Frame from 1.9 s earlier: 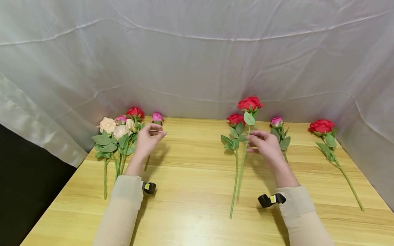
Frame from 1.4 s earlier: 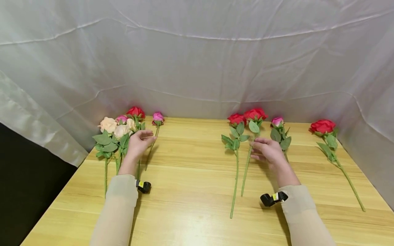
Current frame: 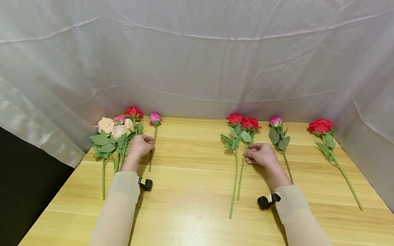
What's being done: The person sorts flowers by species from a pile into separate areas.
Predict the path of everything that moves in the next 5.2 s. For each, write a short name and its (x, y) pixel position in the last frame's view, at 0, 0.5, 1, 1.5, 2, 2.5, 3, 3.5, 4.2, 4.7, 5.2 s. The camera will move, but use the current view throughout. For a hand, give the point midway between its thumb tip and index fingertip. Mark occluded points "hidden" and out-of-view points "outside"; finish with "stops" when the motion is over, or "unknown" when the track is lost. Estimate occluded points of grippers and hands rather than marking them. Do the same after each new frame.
pink rose with bare stem: (155, 135) (156, 135) (157, 135) (158, 134) (162, 129) (177, 125) (195, 129) (206, 135) (214, 139) (215, 138) (219, 136)
left hand: (155, 143) (155, 142) (156, 142) (159, 140) (166, 134) (182, 133) (198, 139) (208, 146) (214, 152) (216, 153) (217, 152)
right hand: (247, 149) (247, 149) (248, 148) (253, 143) (256, 127) (249, 123) (236, 125) (219, 133) (215, 137) (217, 136) (220, 135)

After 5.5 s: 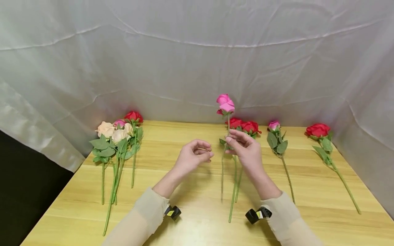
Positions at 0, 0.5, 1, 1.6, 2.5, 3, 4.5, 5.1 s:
pink rose with bare stem: (228, 137) (259, 135) (292, 143) (295, 156) (289, 159) stops
red rose with leaves: (135, 139) (135, 139) (135, 139) (135, 139) (135, 139) (134, 139) (152, 129) (180, 129)
left hand: (213, 151) (187, 143) (148, 139) (134, 144) (137, 146) (137, 146) (156, 139) (181, 139)
right hand: (229, 135) (260, 135) (291, 141) (295, 151) (292, 157) (292, 158) (272, 137) (247, 135)

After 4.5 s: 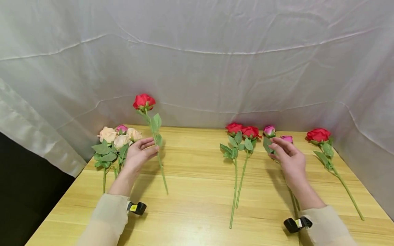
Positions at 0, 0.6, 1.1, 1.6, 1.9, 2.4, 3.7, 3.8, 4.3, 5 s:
red rose with leaves: (153, 133) (180, 133) (201, 137) (218, 144) (223, 145) (226, 144) (243, 150) (243, 150) stops
left hand: (157, 143) (182, 143) (202, 149) (218, 157) (222, 162) (223, 163) (188, 140) (180, 137) (137, 140) (128, 155)
right hand: (272, 141) (248, 139) (229, 142) (223, 146) (223, 148) (226, 147) (246, 151) (246, 152) (244, 156) (244, 159)

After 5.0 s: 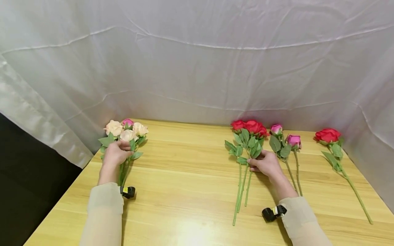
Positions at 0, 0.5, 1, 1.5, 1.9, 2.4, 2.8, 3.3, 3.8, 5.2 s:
cream rose with leaves: (131, 147) (132, 147) (135, 147) (136, 146) (138, 140) (148, 136) (170, 136) (196, 145) (205, 151) (212, 152)
left hand: (133, 149) (135, 153) (136, 151) (136, 148) (137, 141) (148, 132) (169, 132) (195, 142) (204, 148) (189, 141)
right hand: (250, 158) (250, 158) (250, 157) (250, 157) (252, 153) (259, 140) (249, 136) (221, 150) (208, 167) (213, 162)

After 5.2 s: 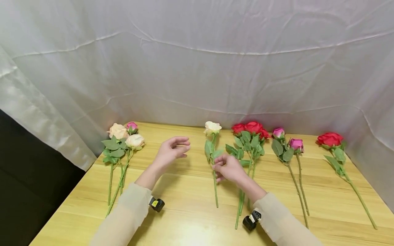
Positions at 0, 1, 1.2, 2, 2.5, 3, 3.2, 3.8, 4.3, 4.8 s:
cream rose with long bare stem: (122, 176) (122, 176) (122, 176) (124, 177) (125, 176) (128, 169) (132, 163) (168, 148) (193, 150) (201, 152)
left hand: (190, 143) (131, 148) (128, 154) (128, 165) (128, 164) (132, 157) (137, 152) (165, 137) (191, 139) (199, 141)
right hand: (214, 165) (216, 167) (216, 167) (216, 167) (216, 167) (218, 163) (221, 157) (214, 148) (203, 158) (203, 161)

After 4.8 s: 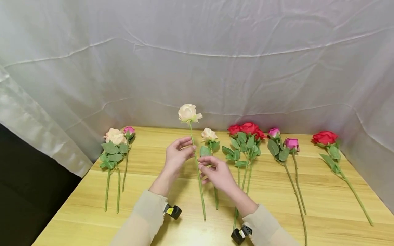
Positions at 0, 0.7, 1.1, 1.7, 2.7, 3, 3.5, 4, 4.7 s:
cream rose with long bare stem: (195, 153) (200, 151) (210, 147) (220, 155) (218, 163) stops
left hand: (195, 143) (200, 144) (195, 144) (157, 146) (118, 166) stops
right hand: (199, 163) (202, 163) (211, 158) (221, 161) (219, 168) (218, 169) (218, 170) (223, 163) (305, 156)

